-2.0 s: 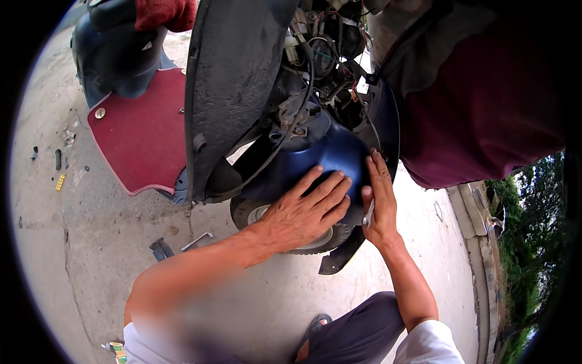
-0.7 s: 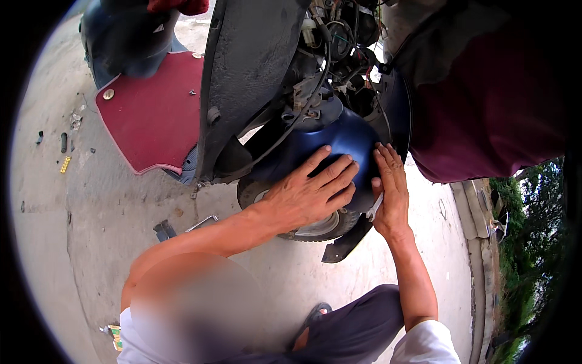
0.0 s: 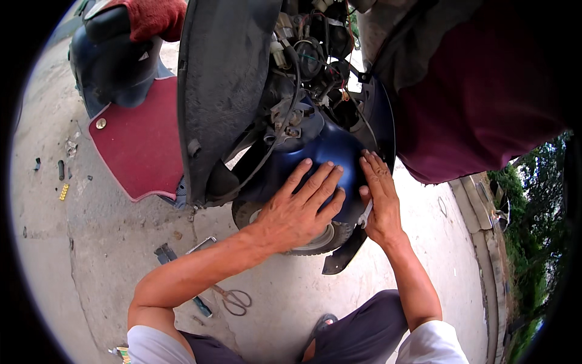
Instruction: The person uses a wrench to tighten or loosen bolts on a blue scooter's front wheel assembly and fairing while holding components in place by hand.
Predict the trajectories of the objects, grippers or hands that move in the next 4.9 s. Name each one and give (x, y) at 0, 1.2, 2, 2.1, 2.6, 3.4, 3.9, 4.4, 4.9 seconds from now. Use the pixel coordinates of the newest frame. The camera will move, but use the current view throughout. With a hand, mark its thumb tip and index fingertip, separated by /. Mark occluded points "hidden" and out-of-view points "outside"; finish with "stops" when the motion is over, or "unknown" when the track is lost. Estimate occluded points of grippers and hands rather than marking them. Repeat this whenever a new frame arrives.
small silver open-end wrench: (366, 214) (367, 211) (357, 197) (358, 197) (345, 192) (331, 189) (335, 181) (335, 174) (364, 175)
left hand: (326, 214)/(335, 192) (335, 214)/(344, 204) (186, 86)/(183, 112) (185, 91)/(180, 113) (194, 112)/(195, 115) (209, 122)/(207, 109) (195, 116)/(195, 116) (183, 112)/(184, 106) (178, 106)/(176, 105)
right hand: (362, 188)/(361, 159) (366, 186)/(363, 157) (357, 171)/(355, 145) (354, 171)/(349, 147) (345, 170)/(346, 146) (337, 175)/(335, 151) (342, 165)/(342, 141) (344, 164)/(343, 142) (366, 174)/(365, 160)

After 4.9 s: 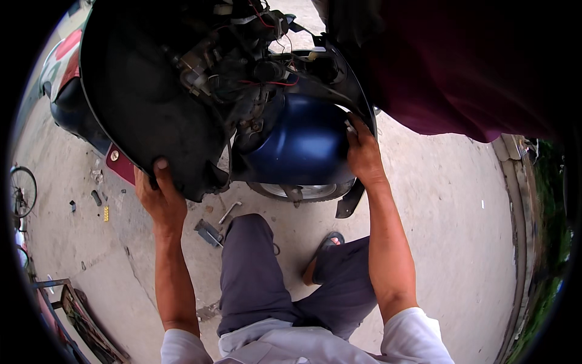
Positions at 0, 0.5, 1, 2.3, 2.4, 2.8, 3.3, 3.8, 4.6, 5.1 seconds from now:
small silver open-end wrench: (351, 130) hidden hidden hidden hidden (284, 187) (257, 173) (256, 172) (300, 208) (327, 199)
left hand: (156, 159)/(157, 147) (159, 159)/(162, 150) (160, 159)/(165, 150) stops
right hand: (352, 130)/(351, 114) (363, 126)/(360, 128) (366, 127)/(361, 128) (366, 129)/(361, 129) (366, 129)/(361, 128) (291, 161)/(275, 134) (270, 160)/(254, 138) (267, 159)/(258, 142) (286, 196)/(276, 202) (328, 180)/(324, 183)

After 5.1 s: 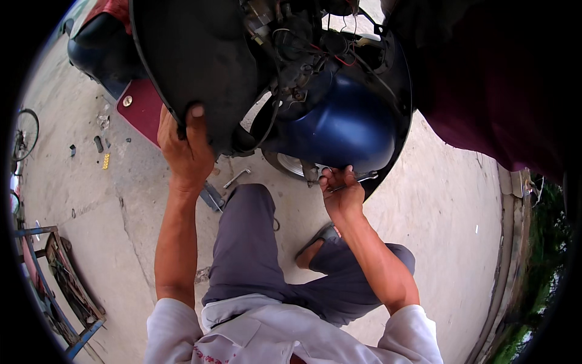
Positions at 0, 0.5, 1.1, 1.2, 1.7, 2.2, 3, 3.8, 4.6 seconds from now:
small silver open-end wrench: (344, 186) (347, 185) (383, 183) (384, 181) (381, 180) (379, 177) (375, 175) (388, 175) (389, 174)
left hand: (194, 104)/(197, 100) (195, 108)/(199, 97) (190, 108)/(195, 99) (188, 107)/(193, 101) (183, 111)/(189, 105) (183, 108)/(183, 105) (187, 101)/(186, 105) (198, 100)/(201, 105) (198, 101)/(200, 112)
right hand: (349, 167)/(344, 169) (348, 167)/(343, 167) (381, 169)/(374, 169) (383, 169)/(377, 170) (379, 167)/(374, 172) (374, 164)/(369, 165) (373, 159)/(366, 161) (383, 162)/(376, 161) (383, 161)/(377, 160)

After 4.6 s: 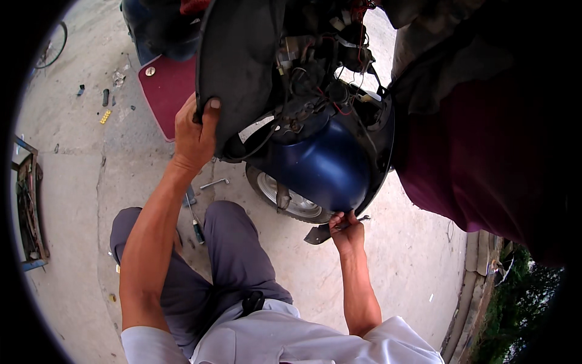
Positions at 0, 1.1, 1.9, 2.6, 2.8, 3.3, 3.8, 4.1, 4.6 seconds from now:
small silver open-end wrench: (355, 222) (310, 131) hidden hidden hidden (336, 131) (327, 122) (324, 132) (346, 200)
right hand: (352, 210)/(347, 206) (321, 133)/(319, 125) (315, 149)/(307, 140) (308, 139)/(302, 133) (307, 138)/(303, 133) (337, 135)/(333, 127) (335, 128)/(333, 127) (331, 140)/(331, 134) (338, 199)/(337, 197)

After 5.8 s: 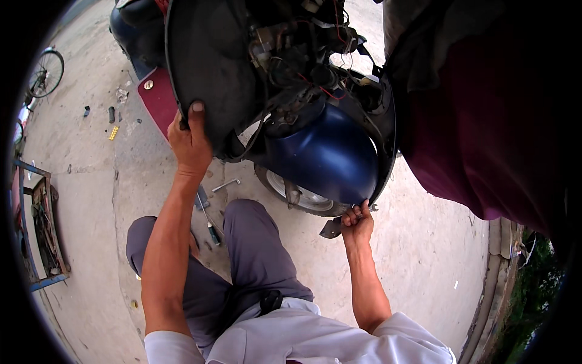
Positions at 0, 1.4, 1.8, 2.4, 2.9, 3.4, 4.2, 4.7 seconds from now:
right hand: (367, 200)/(361, 206) (375, 196)/(371, 201) stops

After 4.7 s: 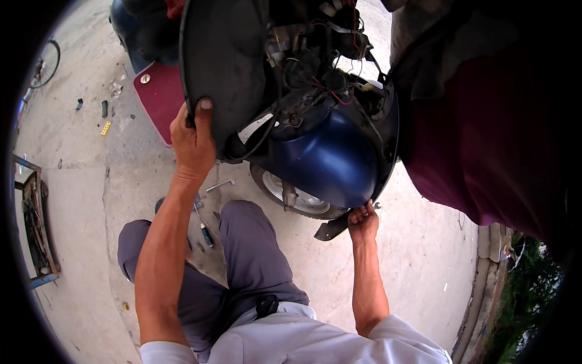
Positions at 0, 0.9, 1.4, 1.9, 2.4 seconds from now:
small silver open-end wrench: (366, 211) (369, 211) (369, 211) (339, 231) (273, 227)
right hand: (371, 200)/(367, 204) (371, 201)/(368, 205) (371, 201)/(369, 205) (336, 228)/(326, 230) (274, 233)/(272, 222)

